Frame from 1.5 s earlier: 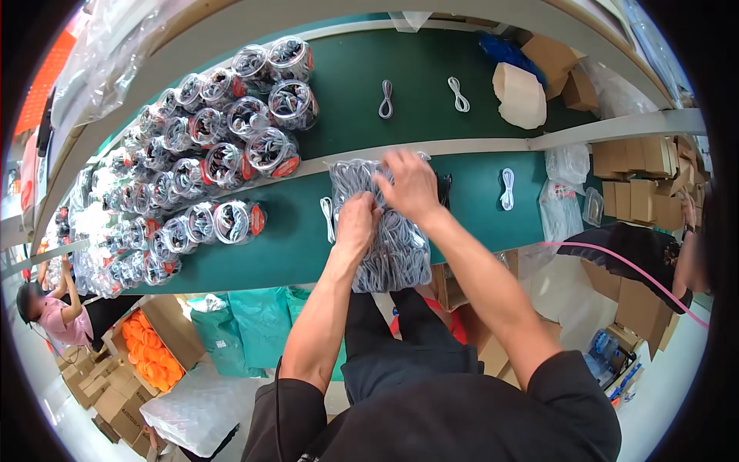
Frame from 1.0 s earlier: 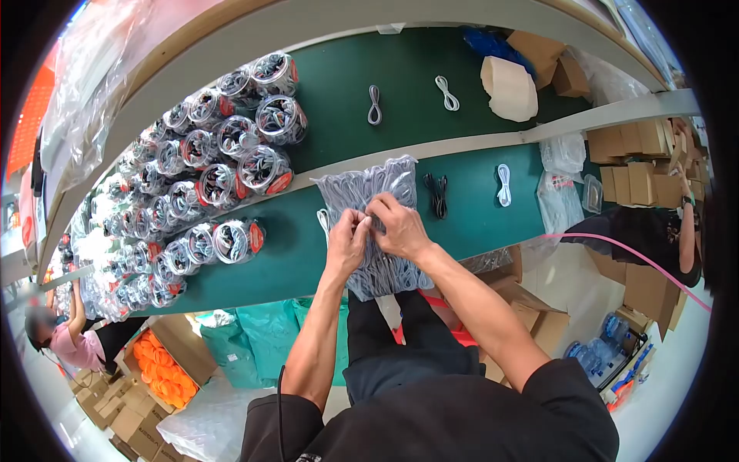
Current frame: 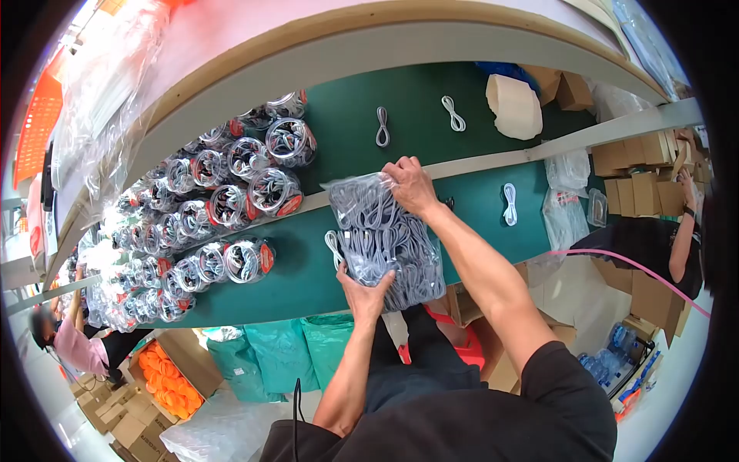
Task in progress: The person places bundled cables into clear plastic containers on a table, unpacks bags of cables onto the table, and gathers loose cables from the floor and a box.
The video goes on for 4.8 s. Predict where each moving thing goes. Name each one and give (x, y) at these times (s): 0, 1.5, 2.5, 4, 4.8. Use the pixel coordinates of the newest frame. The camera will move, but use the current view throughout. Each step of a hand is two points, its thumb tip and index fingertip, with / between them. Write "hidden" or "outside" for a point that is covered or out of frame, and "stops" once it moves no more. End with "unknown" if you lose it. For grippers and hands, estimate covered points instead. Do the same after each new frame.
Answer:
clear bag of gray cables: (386, 240) (369, 172) (366, 140) stops
clear bag of mint cables: hidden hidden (263, 330) (255, 317) (270, 398)
left hand: (390, 274)/(344, 265) (347, 177)/(327, 161) (320, 336)/(312, 331) (304, 340)/(299, 336) (292, 401)/(290, 376)
right hand: (387, 177)/(387, 174) (381, 107)/(387, 96) (349, 335)/(349, 331) (266, 317)/(263, 308) (294, 393)/(285, 369)

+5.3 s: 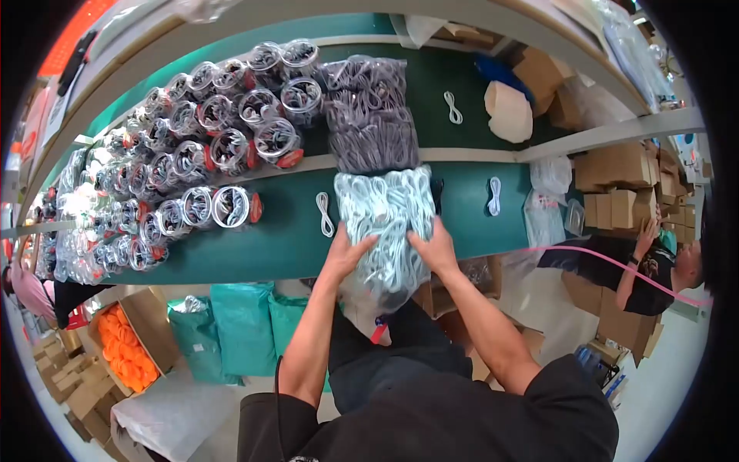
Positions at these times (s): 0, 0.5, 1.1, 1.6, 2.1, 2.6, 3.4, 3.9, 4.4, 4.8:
clear bag of mint cables: (387, 229) (389, 222) (399, 234) (438, 254) (440, 255) (469, 236) (400, 219) (388, 213) (388, 216) (383, 217)
pale blue coiled cable: (494, 196) (494, 196) (494, 196) (494, 196) (494, 196) (494, 196) (494, 196) (494, 196) (494, 194) (440, 194)
left hand: (375, 239)/(361, 219) (370, 258)/(349, 230) (375, 281)/(375, 277) (390, 218)/(352, 225) (390, 223)/(395, 247) (427, 176)/(438, 194) (390, 237)/(374, 214) (369, 205)/(353, 187) (332, 224)/(315, 217) (373, 253)/(339, 243)
right hand: (409, 239)/(419, 219) (403, 247)/(412, 233) (421, 282)/(413, 281) (490, 233)/(488, 244) (474, 273)/(497, 248) (495, 236)/(494, 224) (415, 224)/(434, 198) (399, 213)/(426, 182) (491, 200)/(497, 192) (437, 200)/(443, 197)

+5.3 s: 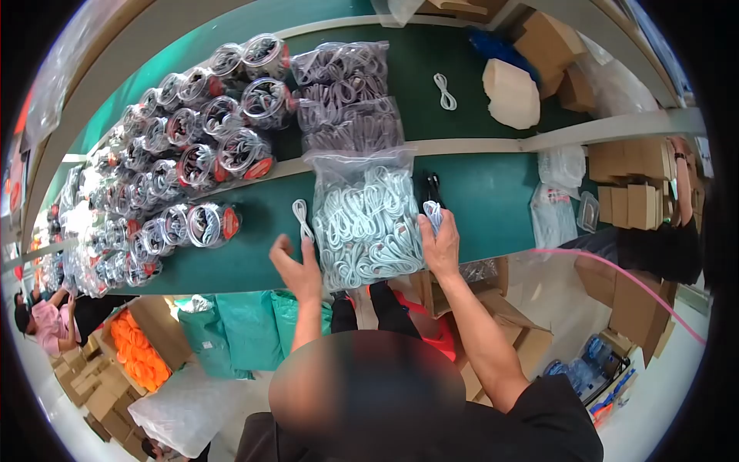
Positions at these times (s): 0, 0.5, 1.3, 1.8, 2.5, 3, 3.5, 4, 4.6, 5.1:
clear bag of mint cables: (366, 223) (366, 223) (371, 220) (371, 222) (367, 217) (370, 222) (494, 98) (460, 108) (458, 120) (463, 107)
pale blue coiled cable: (433, 217) (489, 150) (504, 176) stops
mint coiled cable: (445, 92) (445, 92) (452, 100) (421, 208) (420, 204) (440, 219) (477, 155) (506, 98) hidden hidden
left hand: (312, 239)/(288, 236) (299, 222)/(278, 214) (341, 187)/(334, 196) (318, 196)/(333, 189) (319, 181)/(336, 181) (320, 198)/(340, 196) (441, 61)/(456, 60) (413, 29)/(417, 34) (452, 147)/(406, 89) (501, 155)/(466, 118)
right hand: (421, 217)/(434, 213) (482, 152)/(492, 154) (450, 104)/(454, 107) (400, 220)/(416, 204) (424, 212)/(408, 187) (418, 234)/(430, 215) (494, 133)/(506, 116) (492, 92)/(491, 102) (470, 133)/(492, 108) (504, 99)/(500, 82)

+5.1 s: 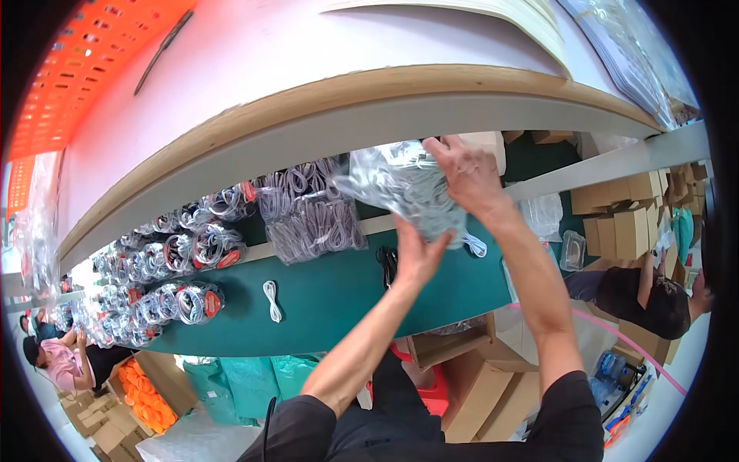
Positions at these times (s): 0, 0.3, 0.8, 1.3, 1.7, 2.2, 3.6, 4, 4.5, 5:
clear bag of mint cables: (404, 187) (392, 180) (385, 159) (386, 148) (385, 150) (380, 170) hidden hidden hidden hidden
left hand: (451, 231)/(411, 197) (483, 203)/(447, 160) (379, 188)/(368, 188) (372, 149)/(366, 147) (363, 179)/(350, 151) (319, 408)/(323, 398) (342, 312)/(341, 302) (351, 297)/(350, 288) (348, 304)/(350, 296) (338, 304)/(335, 303)
right hand: (446, 171)/(440, 154) (374, 121)/(374, 119) (414, 165)/(425, 146) (404, 158)/(405, 156) (396, 162)/(404, 155) (346, 381)/(345, 373) (360, 298)/(364, 284) (352, 276)/(355, 262) (350, 266)/(350, 261) (379, 299)/(384, 294)

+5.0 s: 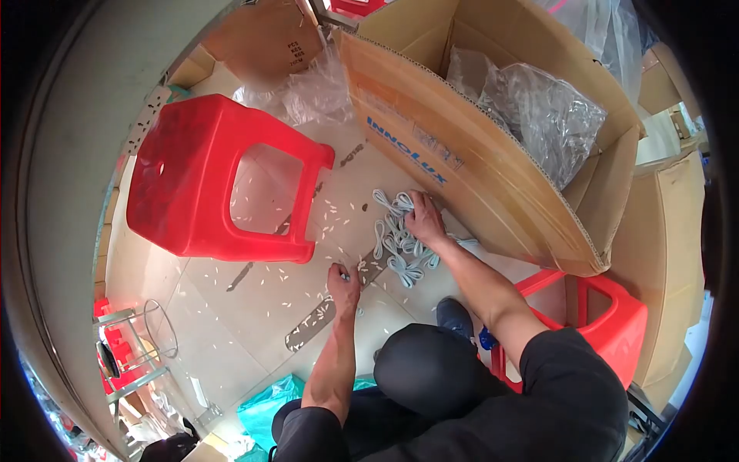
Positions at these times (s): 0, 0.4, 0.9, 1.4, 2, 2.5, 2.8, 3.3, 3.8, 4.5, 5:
large bunch of mint cables: (402, 243) (408, 238) (396, 228) (365, 244) (331, 270) (298, 306) (303, 310) (305, 313) (312, 320) (292, 334) (285, 374)
small bunch of mint cables: hidden hidden hidden hidden (370, 234) (379, 247) (381, 242) (334, 201) (322, 199) (368, 321) (356, 296)
left hand: (352, 270)/(346, 270) (366, 230)/(356, 220) (388, 212)/(355, 223) (375, 224)/(369, 224) (329, 267)/(334, 244) (293, 304)/(297, 276) (295, 308)/(302, 280) (297, 314)/(305, 284) (304, 320)/(313, 292) (280, 337)/(285, 307) (266, 386)/(302, 342)
right hand: (411, 212)/(412, 196) (462, 253)/(469, 248) (413, 207)/(440, 220) (369, 225)/(363, 221) (385, 246)/(384, 234) (397, 284)/(394, 272) (403, 268)/(401, 248) (348, 216)/(346, 200) (331, 209)/(330, 197) (380, 317)/(370, 312) (361, 326)/(362, 297)

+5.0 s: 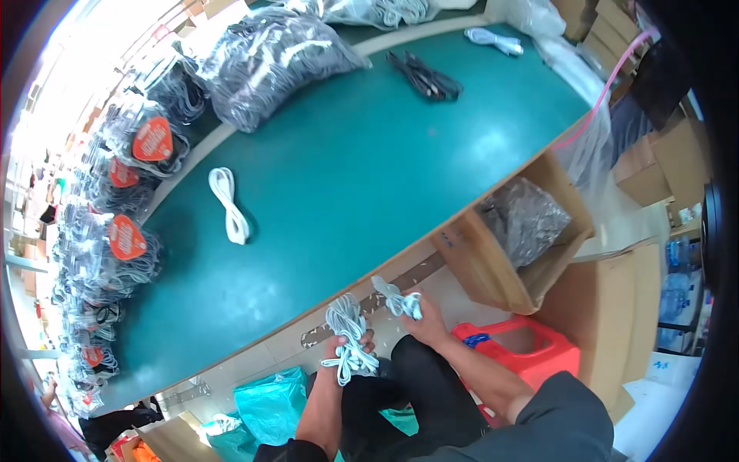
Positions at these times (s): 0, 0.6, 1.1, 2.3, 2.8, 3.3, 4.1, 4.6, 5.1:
pale blue coiled cable: (494, 42) (494, 42) (494, 42) (494, 42) outside hidden hidden hidden hidden
large bunch of mint cables: (349, 338) (462, 124) outside outside outside hidden hidden hidden hidden
small bunch of mint cables: (398, 300) (495, 55) outside (407, 1) (407, 1) hidden hidden hidden hidden
clear bag of white cables: (223, 425) (223, 425) (223, 425) (223, 425) (223, 425) (223, 425) (223, 425) (219, 424) (195, 435)
left hand: (342, 341)/(367, 319) (445, 96)/(498, 91) outside (402, 17)/outside (348, 178)/(306, 106) (291, 453)/(283, 438) (267, 424)/(268, 422) (247, 423)/(244, 423) outside
right hand: (401, 315)/(406, 299) (490, 57)/(484, 53) outside outside outside outside/(231, 451) (212, 425)/(204, 408) (226, 424)/(222, 418) (193, 429)/(185, 407)

